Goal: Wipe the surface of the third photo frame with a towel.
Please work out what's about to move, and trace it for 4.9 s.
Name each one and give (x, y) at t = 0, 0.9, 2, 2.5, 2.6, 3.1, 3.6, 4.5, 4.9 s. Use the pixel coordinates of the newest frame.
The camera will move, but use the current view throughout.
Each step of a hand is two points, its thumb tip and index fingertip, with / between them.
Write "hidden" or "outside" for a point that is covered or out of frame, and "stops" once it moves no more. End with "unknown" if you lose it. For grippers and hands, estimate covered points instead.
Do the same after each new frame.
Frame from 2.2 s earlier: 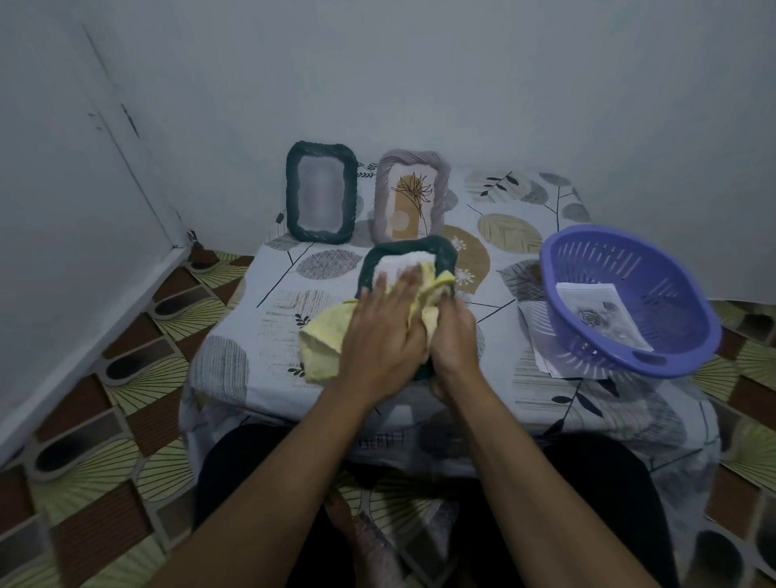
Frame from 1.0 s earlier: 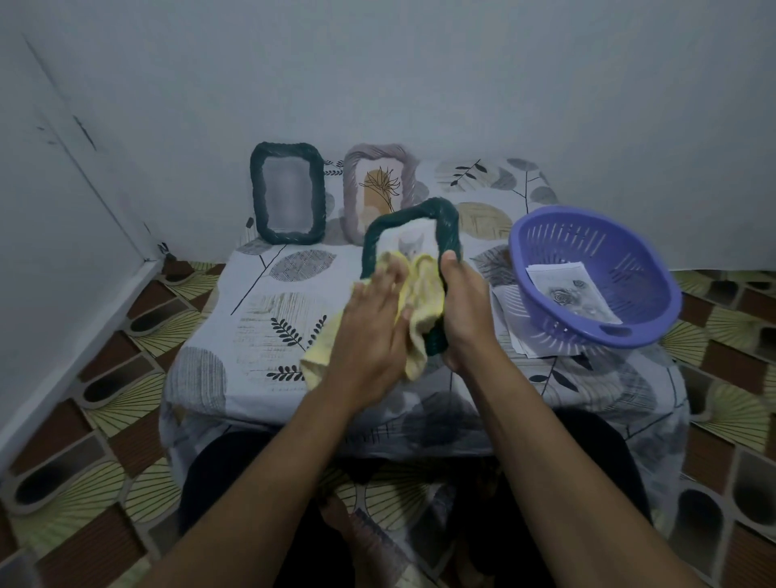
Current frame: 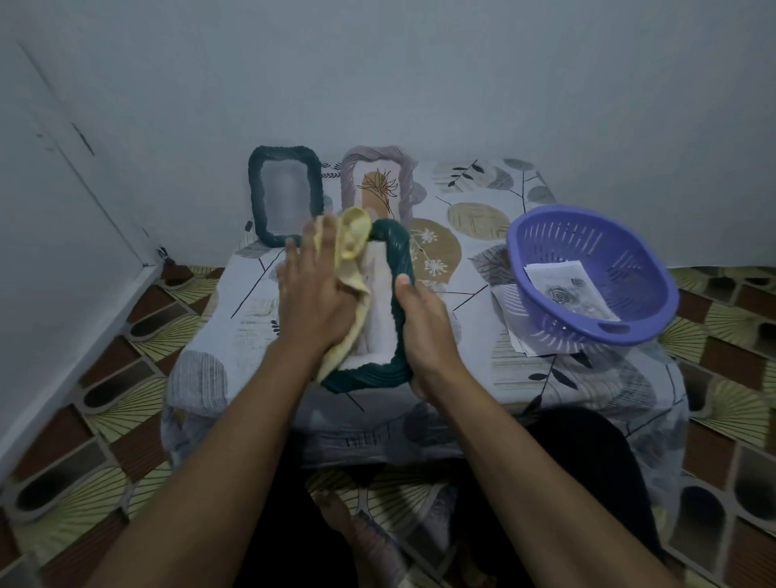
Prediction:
green photo frame with kitten picture: (363, 306) (406, 271) (381, 286) (404, 279) (407, 281) (421, 328) (403, 303) (380, 308) (379, 326)
yellow striped towel: (348, 289) (372, 329) (336, 315) (367, 304) (374, 316) (347, 323) (353, 350) (327, 327) (346, 315)
left hand: (364, 268)/(324, 217) (378, 307)/(355, 262) (404, 301)/(404, 249) (400, 297)/(388, 251) (402, 307)/(391, 259) (387, 272)/(378, 273) (341, 268)/(339, 294) (350, 269)/(316, 249) (333, 255)/(338, 266)
right hand: (398, 276)/(371, 287) (445, 253)/(419, 254) (422, 266)/(393, 269) (446, 259)/(420, 262) (450, 261)/(426, 261) (442, 272)/(421, 291) (475, 247)/(455, 259) (440, 249)/(418, 256) (432, 265)/(408, 285)

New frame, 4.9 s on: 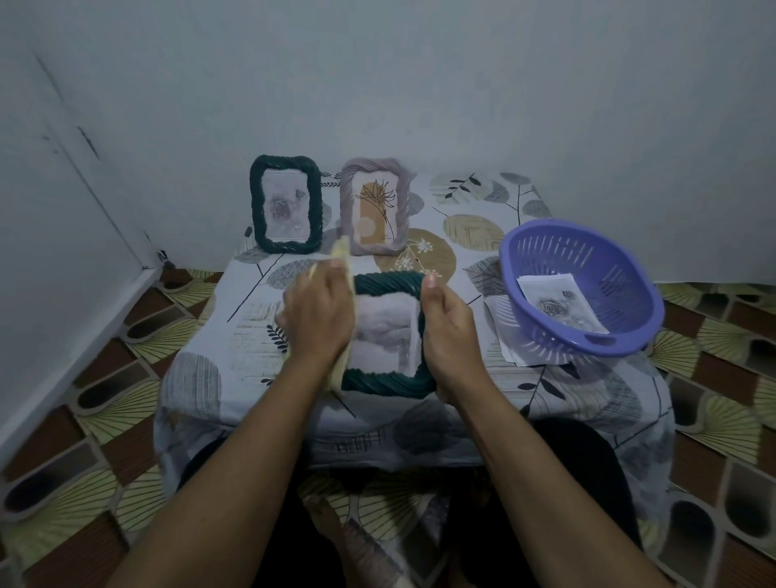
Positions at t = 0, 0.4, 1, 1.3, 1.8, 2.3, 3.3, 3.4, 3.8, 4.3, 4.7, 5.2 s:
green photo frame with kitten picture: (371, 332) (371, 326) (371, 320) (378, 319) (373, 264) (423, 281) (416, 303) (404, 307) (398, 309) (388, 309) (407, 297) (425, 315)
yellow striped towel: (339, 321) (330, 325) (332, 321) (322, 339) (359, 354) (360, 307) (350, 341) (349, 322) (339, 324) (328, 286) (337, 316) (321, 323)
left hand: (329, 262)/(334, 273) (389, 292)/(390, 259) (403, 300)/(403, 256) (357, 303)/(323, 283) (329, 266)/(343, 273) (378, 299)/(353, 259) (404, 329)/(407, 291) (378, 306)/(369, 266) (416, 320)/(412, 270) (390, 272)/(377, 230) (391, 343)/(405, 307) (340, 341)/(355, 320)
right hand: (424, 274)/(400, 293) (412, 267)/(382, 277) (423, 260)/(395, 281) (434, 262)/(407, 278) (431, 280)/(412, 269) (476, 262)/(427, 255) (464, 277)/(422, 274) (456, 280)/(417, 275) (444, 271)/(411, 270) (431, 267)/(401, 271) (454, 269)/(420, 269) (479, 285)/(454, 289)

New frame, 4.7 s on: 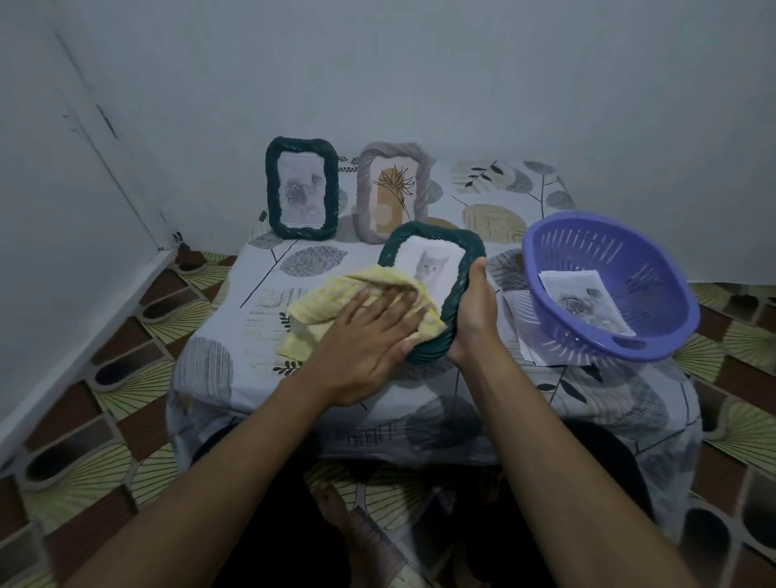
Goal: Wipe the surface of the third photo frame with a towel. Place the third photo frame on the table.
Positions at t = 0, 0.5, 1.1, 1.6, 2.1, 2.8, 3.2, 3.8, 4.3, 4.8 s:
green photo frame with kitten picture: (424, 290) (442, 309) (432, 316) (425, 317) (416, 282) (408, 293) (417, 295) (426, 290) (453, 299) (441, 281)
yellow striped towel: (354, 309) (336, 314) (292, 305) (284, 309) stops
left hand: (407, 338)/(422, 300) (353, 331)/(369, 310) (308, 321)/(296, 302) (423, 351)/(408, 308) (401, 302)/(403, 304) (385, 320)/(361, 309) (419, 326)/(375, 291) (421, 310)/(402, 288) (424, 274)/(422, 289) (392, 290)/(398, 293)
right hand: (476, 262)/(439, 260) (501, 280)/(473, 282) (486, 285)/(457, 285) (473, 293)/(444, 293) (465, 284)/(452, 274) (435, 305)/(436, 284) (439, 308)/(444, 288) (443, 303)/(452, 279) (466, 297)/(439, 302) (461, 291)/(450, 272)

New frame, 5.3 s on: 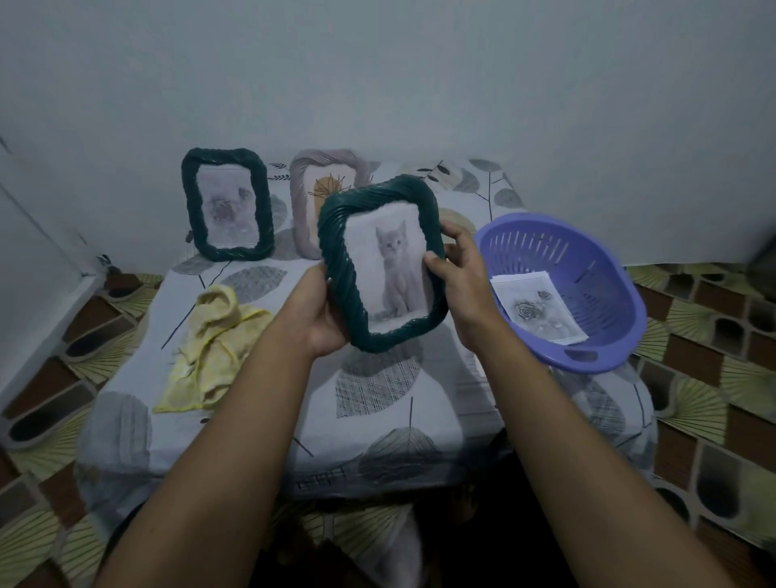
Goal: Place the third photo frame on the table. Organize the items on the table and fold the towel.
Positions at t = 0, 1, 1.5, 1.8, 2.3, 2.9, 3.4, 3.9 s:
green photo frame with kitten picture: (386, 264) (423, 204) stops
stack of printed paper photos: (483, 358) (483, 358) (483, 358) (483, 358) (483, 358) (483, 358) (483, 358) (503, 344)
left hand: (361, 253)/(388, 263) (381, 181)/(404, 192) (380, 182)/(407, 191) (378, 181)/(402, 189) (378, 179)/(397, 192) (402, 247)/(401, 250) (455, 316)/(450, 300) (481, 315)/(471, 300)
right hand: (426, 257)/(427, 227) (455, 214)/(458, 191) (454, 222)/(461, 192) (450, 222)/(459, 197) (448, 223)/(460, 194) (458, 235)/(457, 233) (475, 284)/(477, 288) (492, 279)/(499, 295)

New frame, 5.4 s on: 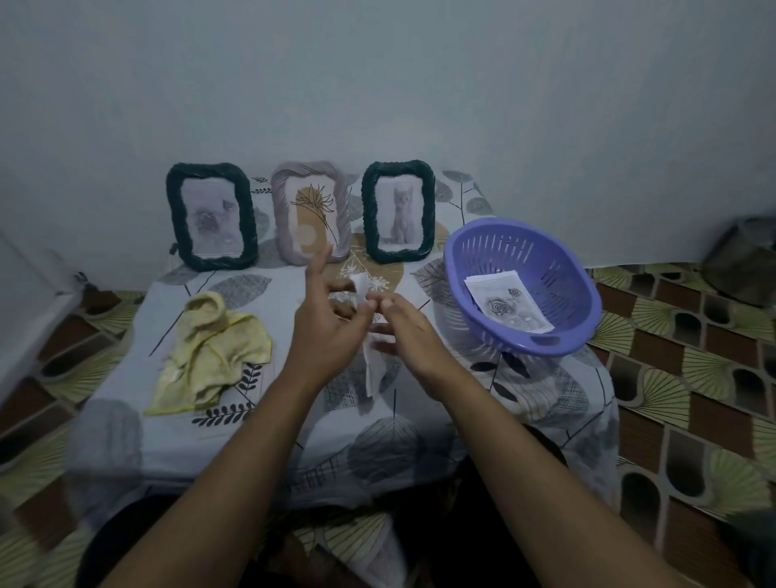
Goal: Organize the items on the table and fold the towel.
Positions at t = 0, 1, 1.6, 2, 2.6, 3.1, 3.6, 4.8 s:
stack of printed paper photos: (367, 333) (369, 320) (398, 286) (484, 249) (512, 297) (510, 300) (509, 303) (504, 306)
left hand: (371, 297)/(331, 243) (350, 314)/(356, 309) (374, 286)/(384, 273) (471, 242)/(471, 237) (495, 251)/(506, 268) (488, 252)/(501, 263) (492, 262)/(499, 262) (496, 264)/(502, 252)
right hand: (384, 298)/(365, 297) (379, 328)/(374, 298) (411, 293)/(401, 274) (504, 257)/(497, 239) (515, 289)/(518, 290) (516, 286)/(515, 286) (518, 293)/(519, 280) (505, 331)/(513, 287)

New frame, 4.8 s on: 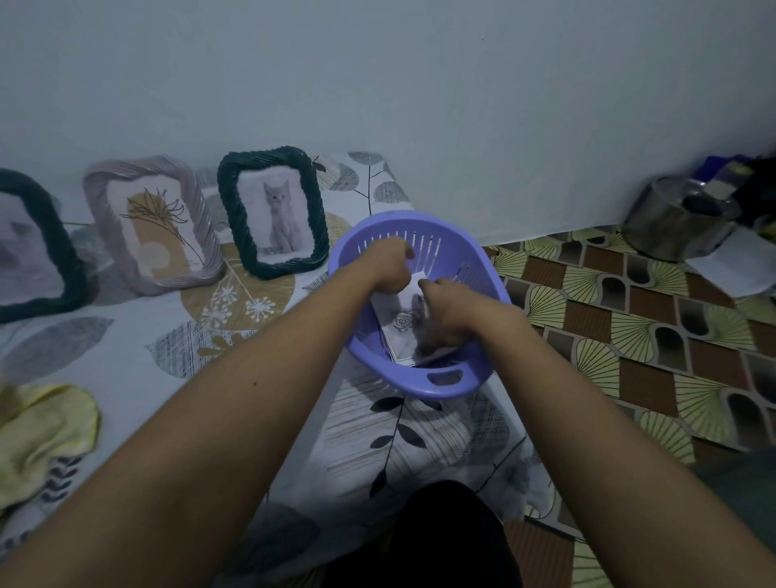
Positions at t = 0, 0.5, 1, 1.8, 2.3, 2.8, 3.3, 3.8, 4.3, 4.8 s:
yellow striped towel: (36, 439) (36, 439) (36, 439) (69, 441) (112, 433) (168, 402) (179, 443) (223, 445) (256, 424) (188, 429)
stack of printed paper photos: (412, 319) (403, 327) (389, 339) stops
left hand: (399, 269)/(407, 252) (303, 276)/(321, 262) (53, 472)/(81, 456) outside (13, 436)/(9, 388) outside outside (114, 358)/(110, 332) (148, 424)/(111, 481) outside
right hand: (412, 353)/(422, 294) (344, 283)/(344, 270) (124, 461)/(111, 449) (43, 446)/(18, 376) (101, 313)/(102, 358) (140, 308)/(173, 325) (126, 416)/(91, 397) (190, 342)/(201, 350) (267, 325)/(286, 329) (234, 313)/(253, 338)

